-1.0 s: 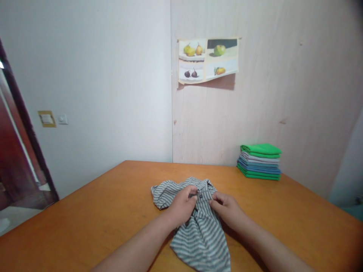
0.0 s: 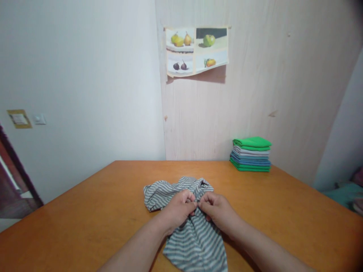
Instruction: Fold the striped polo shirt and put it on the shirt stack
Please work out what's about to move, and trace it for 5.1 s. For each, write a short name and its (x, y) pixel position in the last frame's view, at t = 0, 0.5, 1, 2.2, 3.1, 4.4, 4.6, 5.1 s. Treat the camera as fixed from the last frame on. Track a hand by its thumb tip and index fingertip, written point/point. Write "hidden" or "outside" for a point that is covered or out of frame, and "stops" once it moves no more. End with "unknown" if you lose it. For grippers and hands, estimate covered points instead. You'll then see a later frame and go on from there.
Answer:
left hand: (197, 205)/(196, 204) (196, 204)/(197, 206) (198, 204)/(202, 208) (198, 202)/(195, 197) (185, 195)/(193, 190) (188, 211)/(192, 209) (191, 206)/(193, 209) (197, 207)/(196, 207)
right hand: (199, 204)/(202, 208) (202, 204)/(204, 208) (202, 198)/(205, 205) (204, 200)/(201, 200) (214, 190)/(216, 194) (204, 207)/(201, 211) stops

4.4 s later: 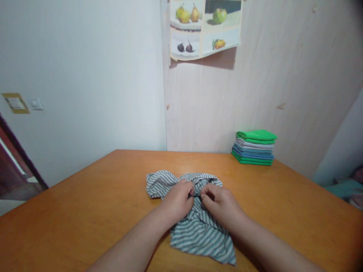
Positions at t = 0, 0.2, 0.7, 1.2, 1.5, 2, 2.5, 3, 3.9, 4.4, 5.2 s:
left hand: (189, 199)/(192, 198) (192, 195)/(194, 197) (198, 196)/(197, 196) (200, 194)/(199, 195) (200, 194)/(202, 197) (201, 196)/(204, 201) (202, 191)/(200, 190) (192, 185)/(193, 184) (199, 200)/(195, 199) (196, 201)/(195, 196) (197, 201)/(198, 198)
right hand: (204, 196)/(201, 200) (204, 196)/(201, 199) (202, 195)/(203, 199) (205, 194)/(206, 199) (204, 192)/(206, 197) (205, 189)/(204, 193) (205, 190)/(207, 193) (200, 201)/(204, 206) (210, 188)/(208, 188) (205, 197)/(204, 201) (204, 199)/(204, 201)

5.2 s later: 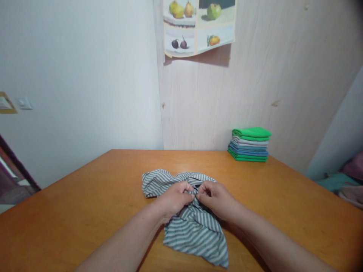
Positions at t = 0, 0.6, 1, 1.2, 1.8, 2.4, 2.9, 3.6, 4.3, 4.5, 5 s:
grey striped polo shirt: (189, 215) (190, 214) (189, 213) (189, 211) (187, 202) (189, 194) (188, 195) (184, 195) (191, 203) (190, 202) (183, 201)
left hand: (193, 199)/(194, 196) (195, 197)/(199, 197) (186, 191)/(191, 184) (178, 180)/(180, 173) (151, 160)/(153, 163) (123, 159)/(118, 157) (168, 179)/(167, 171) (123, 161)/(126, 162) (194, 190)/(193, 177) (192, 187)/(190, 195) (169, 176)/(162, 172)
right hand: (200, 196)/(200, 199) (201, 191)/(201, 196) (207, 193)/(208, 196) (215, 201)/(215, 204) (226, 177)/(225, 178) (251, 161)/(245, 162) (224, 186)/(224, 184) (235, 191)/(233, 190) (227, 188)/(228, 188) (233, 167)/(234, 167) (228, 172)/(234, 180)

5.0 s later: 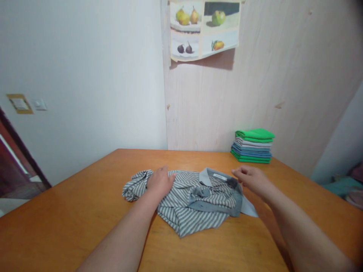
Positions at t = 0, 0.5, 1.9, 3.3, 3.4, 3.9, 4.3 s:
grey striped polo shirt: (187, 199) (184, 199) (202, 188) (194, 201) (196, 201) (194, 198) (193, 231)
right hand: (231, 171)/(237, 180) (236, 203)/(235, 195) (242, 136)/(241, 127) (259, 194)/(256, 188) (251, 208)/(245, 197) (257, 216)/(255, 225) (237, 194)/(243, 205)

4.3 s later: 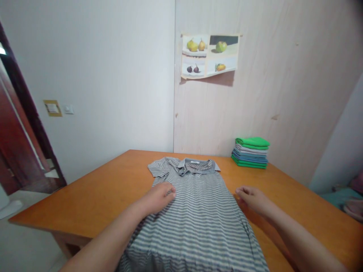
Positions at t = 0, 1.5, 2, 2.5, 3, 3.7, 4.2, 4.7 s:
grey striped polo shirt: (196, 215) (191, 205) (190, 201) (189, 203) (188, 205) (188, 206) (188, 206) (189, 209)
left hand: (177, 196)/(176, 197) (180, 170)/(177, 168) (186, 182)/(182, 177) (186, 182)/(182, 177) (183, 184)/(182, 177) stops
right hand: (233, 190)/(238, 199) (228, 197)/(232, 199) (222, 172)/(222, 169) (206, 155)/(207, 153) (209, 171)/(210, 171) (208, 167)/(207, 167) (212, 174)/(212, 175) (199, 168)/(199, 171)

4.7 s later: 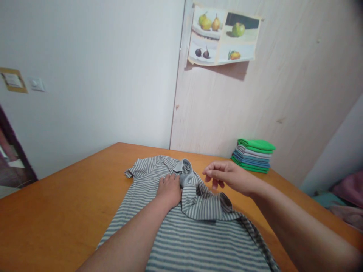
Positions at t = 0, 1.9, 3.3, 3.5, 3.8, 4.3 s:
grey striped polo shirt: (188, 219) (191, 208) (202, 222) (200, 218) (198, 209) (191, 196)
left hand: (180, 188)/(180, 178) (185, 186)/(178, 175) (167, 196)/(159, 191) (170, 178)/(165, 181) (183, 169)/(176, 171) (179, 154)/(174, 151)

